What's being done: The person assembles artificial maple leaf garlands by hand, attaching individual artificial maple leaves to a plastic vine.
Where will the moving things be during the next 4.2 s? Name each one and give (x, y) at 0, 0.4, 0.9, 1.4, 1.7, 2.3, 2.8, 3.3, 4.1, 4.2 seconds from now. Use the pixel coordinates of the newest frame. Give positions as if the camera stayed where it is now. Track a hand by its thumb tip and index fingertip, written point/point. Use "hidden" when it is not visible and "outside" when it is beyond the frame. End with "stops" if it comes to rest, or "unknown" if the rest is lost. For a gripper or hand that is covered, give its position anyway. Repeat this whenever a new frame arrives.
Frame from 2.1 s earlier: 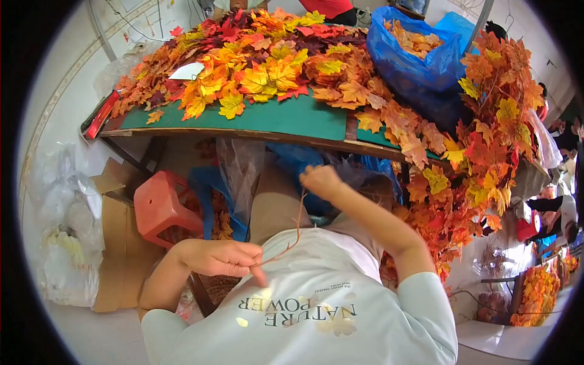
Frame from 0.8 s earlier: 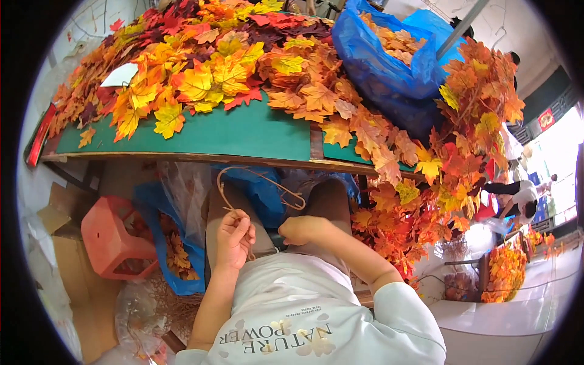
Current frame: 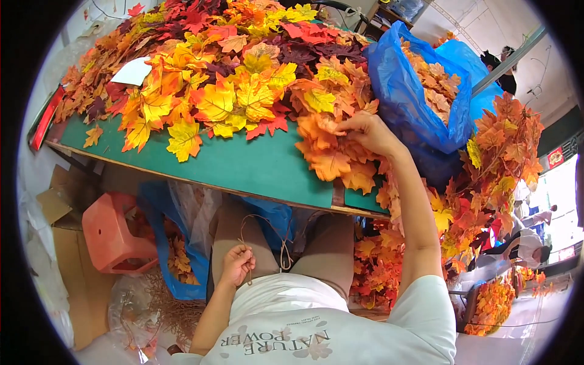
brown plastic vine: (254, 218) (248, 217) (248, 216) (249, 216) (249, 217) (258, 219) (264, 216) (287, 215) (285, 222) (284, 222)
coral and speckled orange leaf sprig: hidden hidden (297, 81) hidden hidden hidden (326, 72) (310, 154) (294, 193) (294, 193)
red-tipped yellow leaf sprig: (217, 100) (217, 100) (183, 105) stops
right hand: (352, 135)/(340, 126) (339, 111)/(319, 94) (206, 126)/(195, 101) (281, 81)/(271, 65) (300, 125)/(295, 113) (293, 121)/(289, 115) (346, 76)/(346, 71) (315, 181)/(314, 180) (300, 215)/(298, 208) (300, 214)/(298, 208)

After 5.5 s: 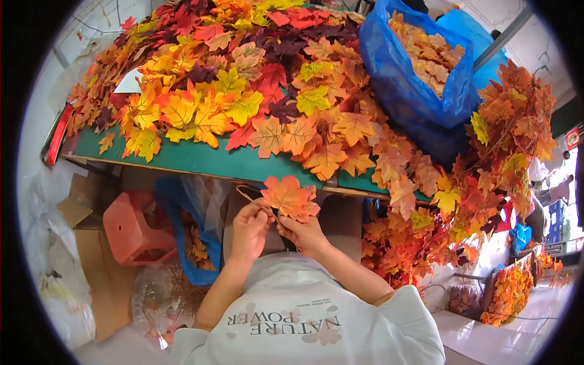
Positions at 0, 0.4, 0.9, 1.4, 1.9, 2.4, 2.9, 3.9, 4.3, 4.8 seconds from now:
brown plastic vine: (255, 201) (260, 209) (270, 213) (284, 219) (287, 227) (287, 228) (288, 230) (287, 240) stops
coral and speckled orange leaf sprig: (290, 199) (285, 217) (296, 220) (297, 226) (266, 184) (265, 185) (265, 185) (280, 194) (285, 197) (287, 204)
speckled yellow leaf sprig: (314, 89) (314, 89) (337, 60) (290, 183) (288, 183) (289, 185) (290, 185) (289, 201) (285, 199) (287, 206)
left hand: (265, 212)/(265, 205) (263, 208)/(263, 200) (272, 214)/(274, 202) (281, 203)/(275, 188) (285, 206)/(278, 189) (285, 206)/(278, 190) (285, 207)/(277, 191) (285, 212)/(277, 193) (280, 214)/(277, 191) (277, 214)/(276, 191)
right hand: (284, 216)/(282, 210) (323, 124)/(318, 118) (346, 63)/(345, 58) (305, 184)/(296, 178) (303, 195)/(292, 194) (304, 197)/(293, 195) (302, 198)/(291, 193) (298, 201)/(294, 200) (296, 203)/(292, 194) (291, 209)/(290, 202)

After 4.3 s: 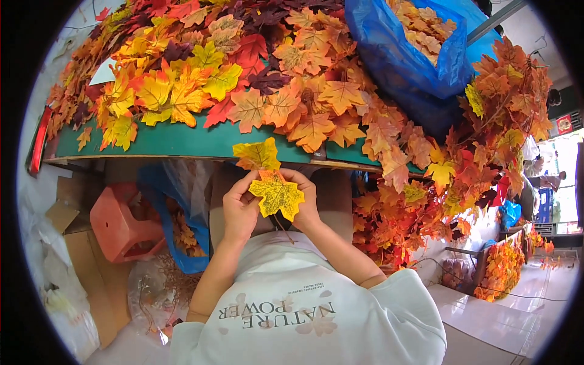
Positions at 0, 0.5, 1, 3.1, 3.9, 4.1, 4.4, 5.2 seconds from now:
brown plastic vine: (276, 219) (275, 223) (263, 181) hidden (267, 194) (267, 196) (267, 194) (261, 187)
coral and speckled orange leaf sprig: (268, 175) (271, 183) (270, 181) (292, 209) (280, 241) stops
speckled yellow leaf sprig: (268, 178) (271, 185) (268, 183) (267, 179) (265, 234) stops
golden orange leaf sprig: hidden hidden hidden (217, 215) (274, 160) (275, 160) (275, 158) (281, 170)
left hand: (264, 194)/(259, 170) (262, 194)/(259, 170) (260, 194)/(259, 171) (253, 189)/(254, 175) (265, 187)/(259, 178) stops
right hand: (280, 181)/(276, 172) (275, 188)/(274, 180) (275, 188)/(273, 177) (239, 209)/(238, 201) (276, 174)/(273, 172) (278, 174)/(275, 173) (278, 173)/(276, 172) (270, 182)/(269, 179)

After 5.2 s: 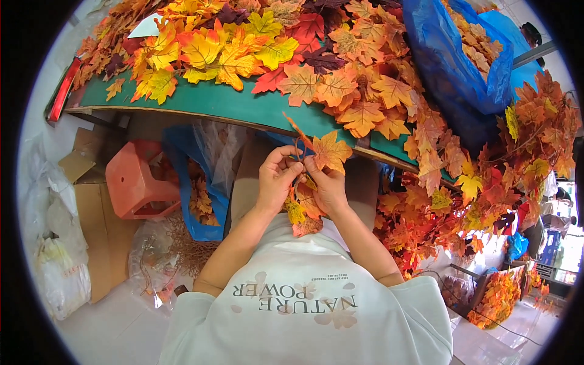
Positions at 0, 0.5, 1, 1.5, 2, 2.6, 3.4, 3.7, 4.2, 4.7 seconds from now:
brown plastic vine: (299, 162) (302, 157) (302, 167) (299, 172) (300, 175) (288, 164) (287, 156) (287, 163) (294, 160) (298, 151)
coral and speckled orange leaf sprig: (308, 219) (307, 218) (307, 219) (297, 193) (299, 200) (294, 203) hidden hidden hidden hidden
speckled yellow leaf sprig: (296, 210) (293, 210) (291, 213) (286, 155) (287, 166) (283, 205) (313, 206) (302, 207) (306, 206) (254, 185)
golden orange leaf sprig: (322, 149) (329, 158) (322, 164) (309, 155) (308, 155) (303, 162) (299, 207) (295, 212) (301, 213) (317, 199)
pale orange veined leaf sprig: (317, 86) (317, 86) (317, 86) (317, 86) (317, 86) (317, 86) (317, 86) (317, 86) (312, 87) (337, 114)
left hand: (301, 163)/(299, 151) (302, 162)/(303, 150) (301, 169)/(303, 158) (291, 173)/(293, 166) (294, 181)/(296, 174) (284, 162)/(287, 155) (287, 184)/(288, 180) (282, 187)/(284, 181) (290, 183)/(291, 178) (304, 168)/(302, 157)
right hand: (310, 158)/(308, 155) (313, 165)/(314, 160) (310, 173)/(311, 167) (309, 171)/(310, 161) (302, 175)/(304, 161) (303, 185)/(300, 166) (296, 65)/(292, 55) (340, 79)/(334, 65) (323, 73)/(327, 72) (343, 116)/(343, 115)

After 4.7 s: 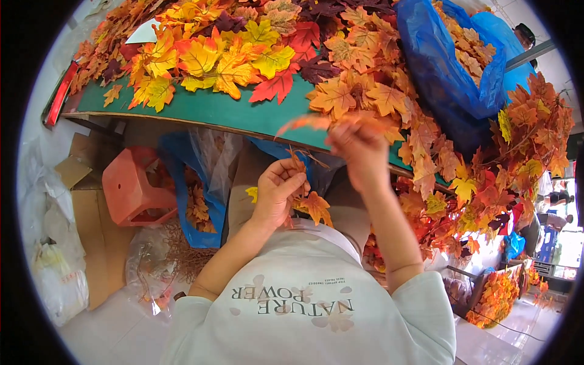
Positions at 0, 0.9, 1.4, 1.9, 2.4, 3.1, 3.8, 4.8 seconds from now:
brown plastic vine: (296, 160) (303, 175) (304, 174) (303, 179) (304, 169) (311, 168) (305, 174) (271, 163)
speckled yellow leaf sprig: (253, 193) (257, 195) (258, 190) (260, 176) (262, 177) (266, 178) (264, 183) (236, 200)
golden orange leaf sprig: (315, 206) (313, 214) (312, 213) (300, 215) (303, 217) (304, 215) (303, 217) (289, 217)
pale orange veined leaf sprig: (333, 123) (315, 150) (319, 151) (314, 166) (312, 175) (321, 193) (306, 199) (270, 220)
left hand: (301, 176)/(299, 165) (308, 178)/(303, 170) (306, 176)/(303, 165) (304, 179)/(303, 167) (305, 181)/(304, 172) (308, 189)/(308, 176) (305, 188)/(308, 171) (263, 200)/(267, 196)
right hand: (339, 125)/(339, 124) (317, 167)/(311, 169) (317, 169)/(311, 173) (314, 177)/(312, 177) (314, 182)/(312, 182) (410, 146)/(433, 132) (322, 186)/(316, 179) (343, 112)/(337, 98)

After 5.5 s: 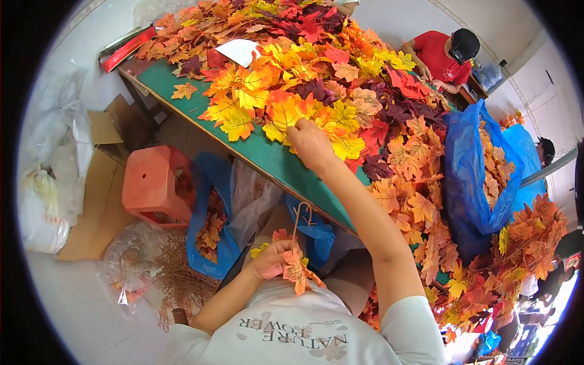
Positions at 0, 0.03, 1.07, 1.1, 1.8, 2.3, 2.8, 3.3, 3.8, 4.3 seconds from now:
brown plastic vine: (297, 219) (298, 220) (312, 214) (315, 210) (334, 218) (336, 221) (331, 220) (324, 250) (322, 218) hidden
coral and speckled orange leaf sprig: (280, 236) (281, 236) hidden hidden (289, 249) (286, 245) (294, 240) (289, 235) hidden hidden
speckled yellow leaf sprig: (259, 251) (260, 250) (264, 257) (264, 259) (281, 264) (283, 259) (284, 252) (278, 254) (290, 262) (301, 269)
golden orange leaf sprig: (312, 276) (312, 276) (334, 263) (337, 259) (331, 275) (326, 287) (322, 275) (321, 271) hidden hidden
pale orange veined leaf sprig: (295, 269) (295, 269) (317, 258) (323, 255) (340, 259) (336, 265) (335, 259) (338, 255) (341, 251) (343, 248)
red-tipped yellow leaf sprig: (288, 114) (290, 114) (385, 129) (381, 144) (366, 228) (357, 228) (357, 233) (344, 234) (328, 249) (319, 250)
left hand: (290, 255)/(295, 252) (290, 254)/(295, 252) (310, 240)/(314, 237) (312, 235)/(315, 232) (341, 244)/(339, 235) (343, 244)/(340, 236) (336, 243)/(335, 237) (326, 242)/(324, 239) (320, 240)/(320, 228) (307, 235)/(310, 228)
right hand: (292, 140)/(292, 132) (296, 139)/(295, 131) (383, 147)/(379, 141) (378, 161)/(373, 154) (361, 238)/(361, 232) (351, 240)/(350, 235) (346, 243)/(346, 238) (335, 246)/(337, 240) (310, 260)/(314, 249) (321, 262)/(325, 251)

